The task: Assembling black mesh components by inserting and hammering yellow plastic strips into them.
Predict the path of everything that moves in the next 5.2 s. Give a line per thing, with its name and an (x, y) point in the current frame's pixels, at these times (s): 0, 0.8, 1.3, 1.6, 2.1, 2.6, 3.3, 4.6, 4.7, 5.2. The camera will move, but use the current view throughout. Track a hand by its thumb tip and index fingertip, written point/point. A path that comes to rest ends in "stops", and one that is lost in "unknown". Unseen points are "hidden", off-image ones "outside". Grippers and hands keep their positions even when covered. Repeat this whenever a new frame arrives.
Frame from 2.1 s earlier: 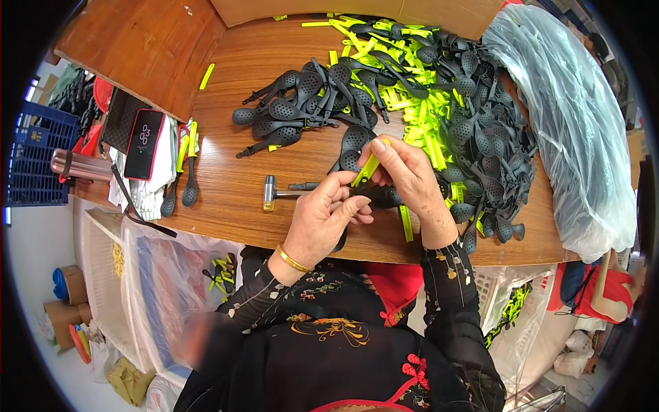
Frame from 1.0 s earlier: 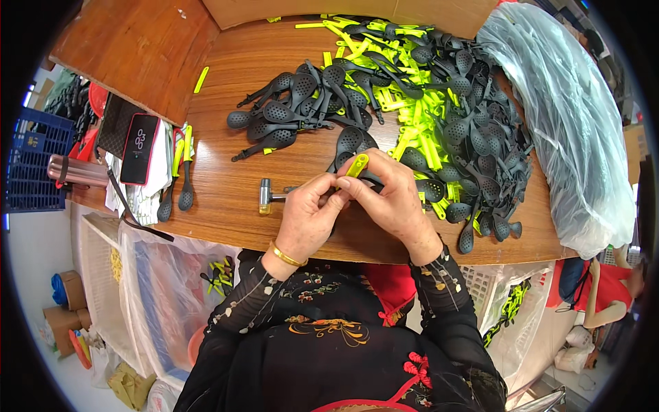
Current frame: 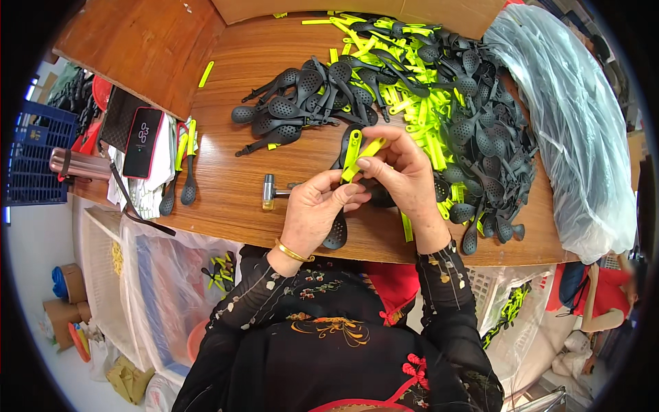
black mesh spoon: (337, 229) (329, 235) (331, 231) (344, 238) (353, 243) (344, 249) (326, 214) hidden hidden (267, 269)
yellow plastic strip with hole: (352, 150) (342, 157) (348, 159) (356, 178) (362, 178) (357, 189) (364, 179) (306, 229) (304, 229) (287, 250)
yellow plastic strip: (364, 159) (381, 181) (376, 183) (365, 185) (366, 184) (360, 187) (364, 182) (306, 230) (304, 230) (288, 251)
left hand: (349, 186)/(356, 174) (338, 186)/(347, 168) (340, 188)/(347, 168) (353, 195)/(362, 174) (364, 202)/(366, 173) (358, 201)/(362, 179) (353, 202)/(355, 180) (288, 238)/(294, 220) (291, 239)/(296, 223) (285, 264)/(280, 243)
right hand: (364, 158)/(366, 131) (356, 160)/(353, 155) (347, 164)/(350, 162) (347, 133)/(352, 134) (355, 126)/(362, 131) (351, 133)/(353, 131) (356, 182)/(354, 167) (343, 222)/(334, 220) (331, 227)/(325, 222) (314, 241)/(302, 238)

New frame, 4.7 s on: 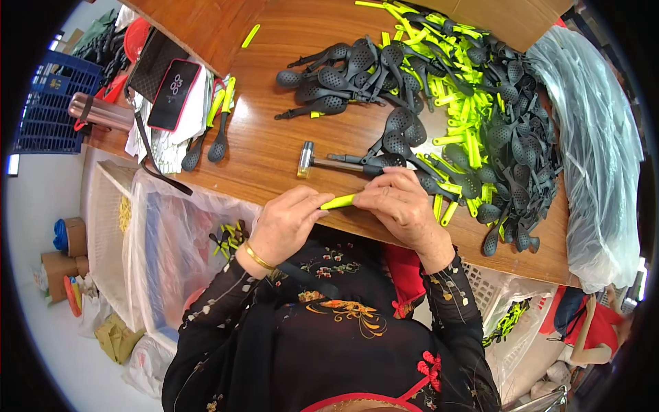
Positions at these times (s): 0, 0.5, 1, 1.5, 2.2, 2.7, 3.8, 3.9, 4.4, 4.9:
black mesh spoon: hidden (291, 239) (310, 232) (306, 228) (287, 249) (287, 248) (255, 221) (238, 183) (215, 151) (215, 151)
yellow plastic strip with hole: (339, 202) (317, 221) (324, 222) (326, 206) (317, 198) (318, 194) (270, 163) (240, 124) (239, 108) (239, 108)
yellow plastic strip: (339, 203) (317, 222) (324, 223) (326, 207) (317, 198) (318, 195) (270, 164) (241, 125) (239, 109) (239, 109)
small hammer with black grip: (352, 167) (352, 167) (352, 167) (356, 175) (350, 218) (351, 223) (385, 187) (387, 185) (392, 177) (450, 137)
left hand: (322, 212)/(330, 195) (310, 237)/(309, 214) (313, 234)/(318, 235) (308, 228)/(315, 225) (299, 224)/(307, 221) (301, 223)/(308, 219) (262, 191)/(268, 186) (238, 150)/(238, 142) (313, 165)/(314, 158) (315, 139)/(309, 137)
right hand: (365, 206)/(360, 199) (345, 217)/(333, 212) (346, 221)/(337, 214) (392, 183)/(385, 164) (392, 222)/(382, 201) (392, 225)/(377, 213) (411, 200)/(410, 185) (416, 195)/(419, 181) (420, 189)/(425, 173) (456, 173)/(465, 161)

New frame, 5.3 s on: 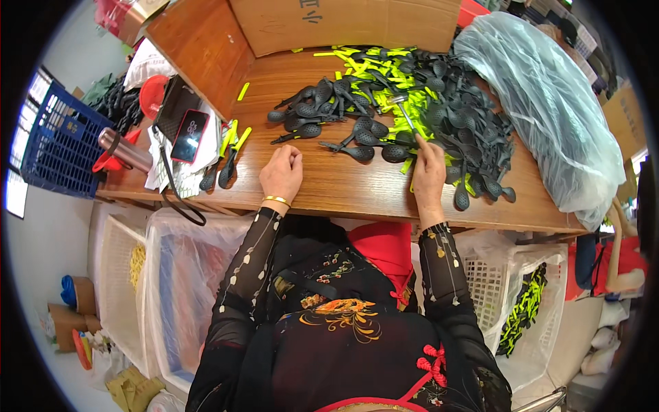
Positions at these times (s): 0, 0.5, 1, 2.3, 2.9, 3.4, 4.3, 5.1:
small hammer with black grip: (411, 124) (425, 117) (420, 125) (420, 125) (420, 125) (420, 125) (411, 117) (449, 98)
black mesh spoon: hidden hidden (460, 175) (460, 175) (377, 155) (340, 177) (359, 189) (356, 188)
left hand: (299, 156)/(295, 155) (298, 159)/(295, 158) (227, 214)/(326, 91) (356, 187)/(364, 180) (373, 169)/(373, 150) (342, 168)/(355, 167) (362, 184)/(366, 184) (359, 181)/(364, 182)
right hand: (420, 151)/(418, 135) (445, 134)/(441, 123) (418, 185)/(410, 176) (472, 155)/(473, 145) (383, 169)/(382, 157) (407, 179)/(406, 170) (416, 127)/(415, 124) (455, 109)/(449, 100)

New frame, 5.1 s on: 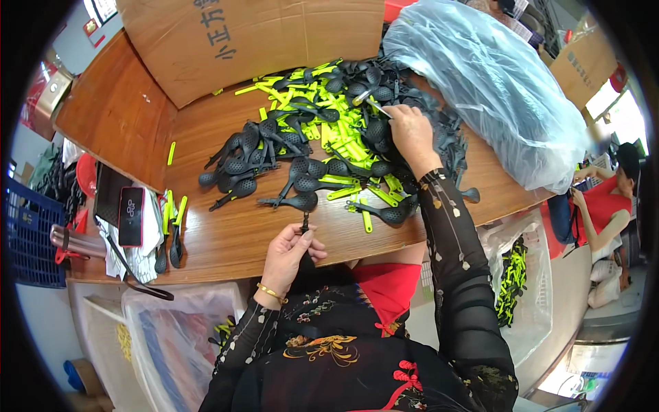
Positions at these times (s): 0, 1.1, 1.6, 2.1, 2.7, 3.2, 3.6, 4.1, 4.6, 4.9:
small hammer with black grip: (385, 111) (394, 125) stops
black mesh spoon: (306, 245) (295, 244) (308, 224) (326, 236) (306, 261) (292, 244) (296, 248) (299, 256) (293, 256) (291, 255)
yellow plastic strip with hole: hidden hidden (334, 174) (327, 217) (331, 227) (299, 202) (281, 199) (280, 205) (274, 210) (272, 211)
left hand: (308, 231)/(314, 228) (297, 227)/(304, 219) (309, 227)/(320, 214) (320, 251)/(334, 242) (308, 236)/(322, 255) (283, 221)/(300, 233) (281, 213)/(292, 212) (282, 223)/(291, 220) (276, 227)/(285, 224) (274, 227)/(283, 225)
right hand: (394, 120)/(386, 112) (343, 138)/(340, 133) (336, 176)/(333, 162) (328, 218)/(319, 201) (338, 239)/(322, 220) (301, 205)/(293, 190) (345, 165)/(349, 163) (358, 159)/(350, 156) (347, 158)/(347, 159) (350, 158)/(347, 158)

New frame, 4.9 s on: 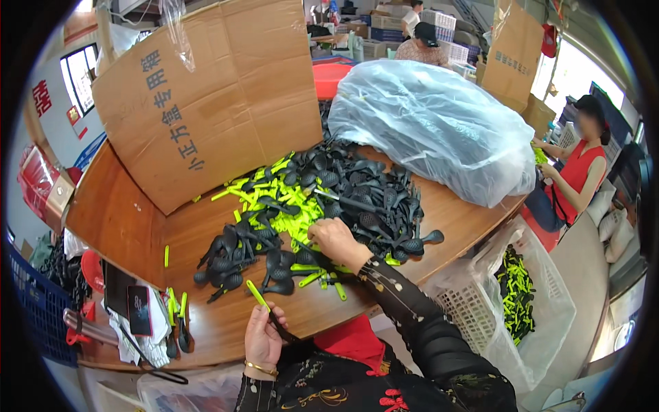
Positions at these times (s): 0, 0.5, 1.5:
yellow plastic strip: hidden (299, 249) (300, 282)
right hand: (316, 238)/(313, 239) (312, 258)/(310, 253) (304, 291)/(304, 282)

